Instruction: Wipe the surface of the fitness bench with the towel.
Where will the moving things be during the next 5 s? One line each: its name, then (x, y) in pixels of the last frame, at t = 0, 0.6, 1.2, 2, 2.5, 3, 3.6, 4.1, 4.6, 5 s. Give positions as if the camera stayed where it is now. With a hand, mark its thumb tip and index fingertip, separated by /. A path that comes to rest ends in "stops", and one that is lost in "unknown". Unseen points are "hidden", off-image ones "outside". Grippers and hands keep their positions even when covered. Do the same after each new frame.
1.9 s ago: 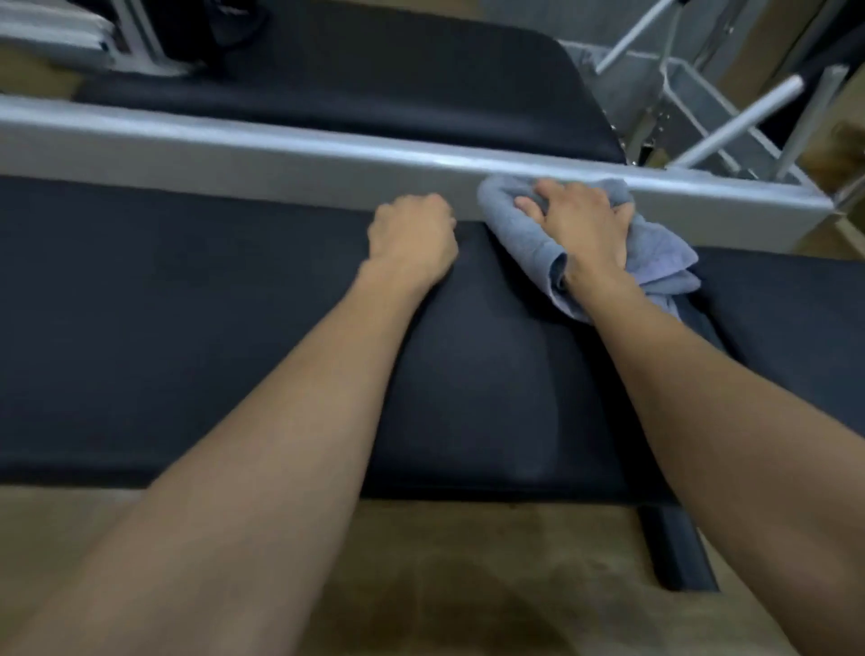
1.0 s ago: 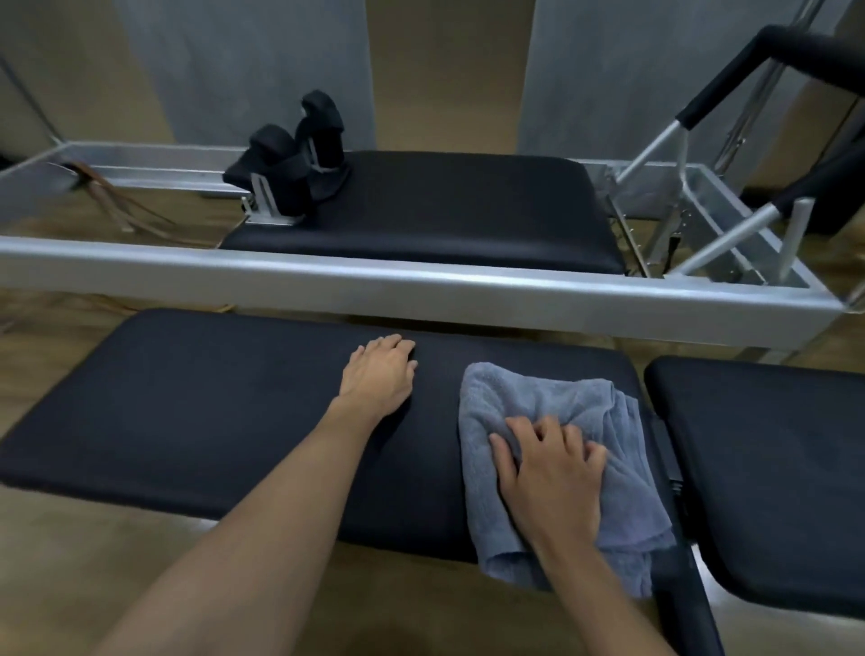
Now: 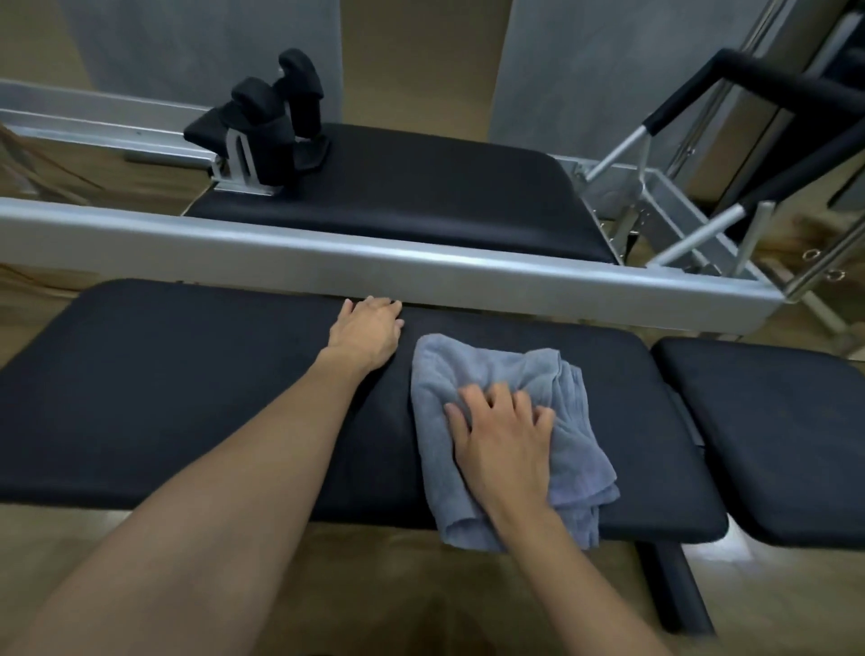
blue-grey towel: (508, 441) (453, 328) (445, 433) (413, 353) (367, 428) (345, 316) (250, 422) (241, 322) (130, 431) (145, 310)
left hand: (396, 318)/(394, 307) (344, 304)/(353, 300) (342, 308)/(355, 302) (277, 305)/(279, 291) (245, 293)/(257, 286) (195, 309)/(203, 295) (140, 316)/(154, 299) (75, 332)/(93, 319) (10, 312)/(38, 301) outside
right hand: (457, 405)/(467, 411) (407, 291)/(419, 296) (390, 401)/(406, 407) (362, 328)/(378, 330) (310, 398)/(330, 409) (296, 284)/(318, 291) (193, 380)/(223, 388) (182, 295)/(210, 300) (56, 409)/(97, 413) (62, 282)/(98, 275)

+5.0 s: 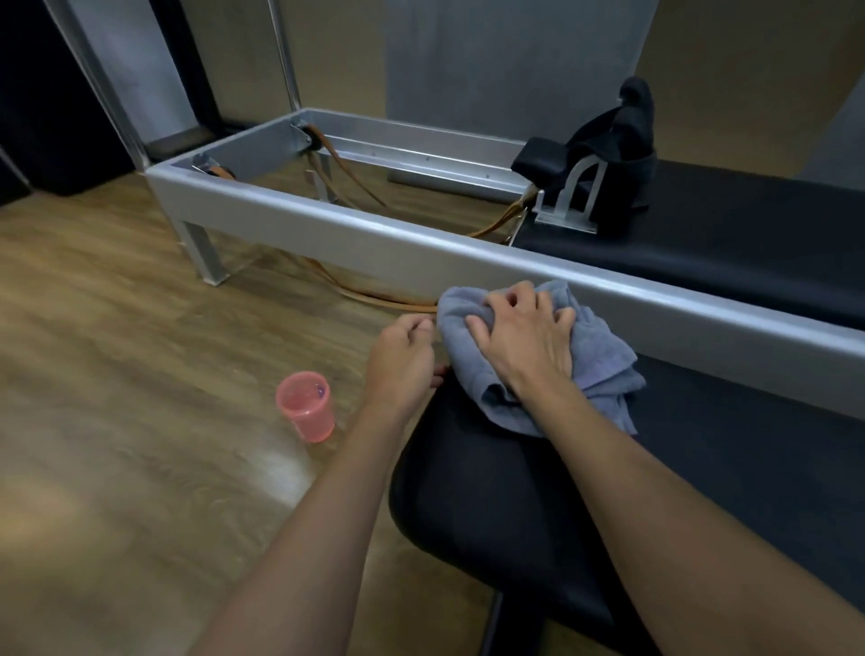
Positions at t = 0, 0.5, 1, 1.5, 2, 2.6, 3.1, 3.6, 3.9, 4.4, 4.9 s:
blue-grey towel: (538, 357) (478, 450) (576, 469) (542, 413) (716, 463) outside outside outside outside (506, 477) (624, 396)
left hand: (426, 319)/(447, 325) (370, 401)/(373, 401) (503, 371)/(506, 337) (515, 356)/(505, 325) (718, 406)/(679, 360) outside outside outside outside (468, 443)/(444, 396) (613, 348)/(584, 317)
right hand: (476, 314)/(491, 309) (374, 449)/(378, 418) (551, 422)/(536, 380) (544, 361)/(534, 331) (731, 414)/(702, 376) outside outside outside outside (470, 437)/(469, 389) (618, 354)/(603, 326)

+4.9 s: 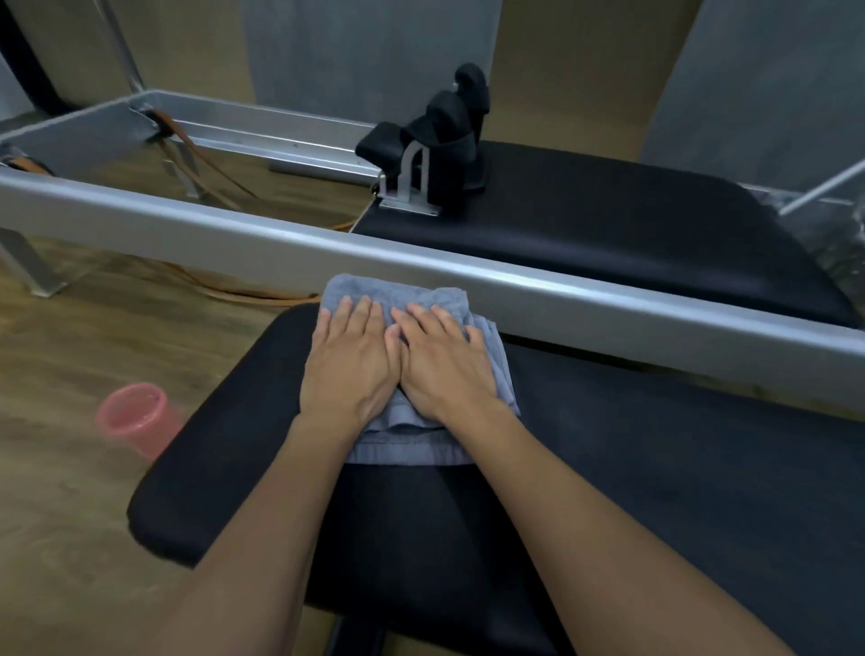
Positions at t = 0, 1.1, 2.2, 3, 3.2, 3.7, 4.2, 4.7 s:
blue-grey towel: (411, 371) outside outside outside outside outside outside outside
left hand: (389, 326)/(374, 298) outside outside outside outside outside outside outside
right hand: (395, 331)/(394, 306) outside outside outside outside outside outside outside

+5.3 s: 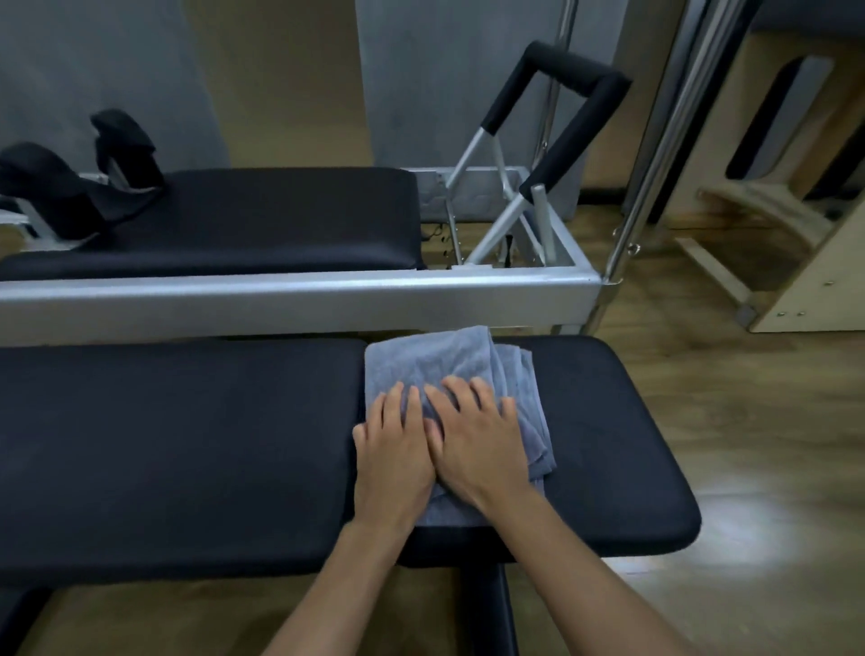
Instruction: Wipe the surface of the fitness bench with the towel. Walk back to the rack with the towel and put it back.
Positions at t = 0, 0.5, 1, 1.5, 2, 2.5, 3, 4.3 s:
blue-grey towel: (456, 425) (541, 453) (536, 461) (544, 474) (505, 278) hidden hidden hidden
left hand: (426, 422)/(411, 381) (514, 490)/(498, 437) (515, 463)/(499, 418) (501, 398)/(489, 413) (442, 169)/(426, 182) unknown
right hand: (430, 416)/(430, 395) (533, 453)/(522, 439) (556, 431)/(608, 404) (564, 429)/(592, 443) (572, 231)/(589, 242) unknown

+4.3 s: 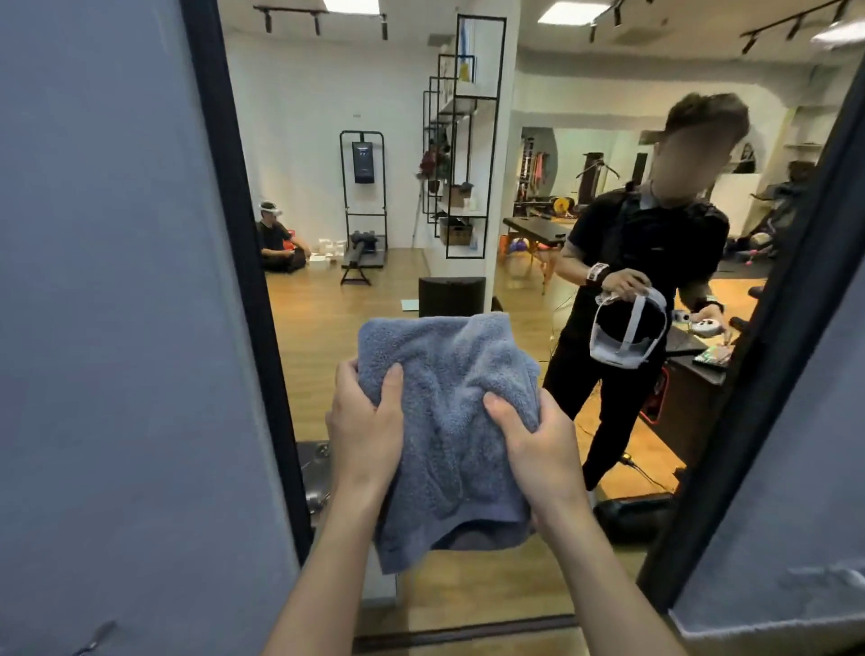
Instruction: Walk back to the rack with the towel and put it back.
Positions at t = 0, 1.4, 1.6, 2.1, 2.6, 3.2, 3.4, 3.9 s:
blue-grey towel: (449, 433) (430, 223) (419, 214) (394, 202) (386, 197) (401, 202) (409, 206) (425, 216)
left hand: (393, 362)/(383, 364) (417, 211)/(414, 212) (407, 203)/(405, 204) (385, 193)/(383, 194) (379, 189)/(378, 190) (399, 195)/(399, 196) (408, 200)/(408, 201) (428, 211)/(429, 212)
right hand: (489, 394)/(494, 391) (437, 214)/(438, 215) (425, 206)/(426, 207) (400, 196)/(401, 195) (391, 192)/(392, 192) (406, 198)/(409, 199) (413, 201)/(416, 205) (429, 212)/(430, 215)

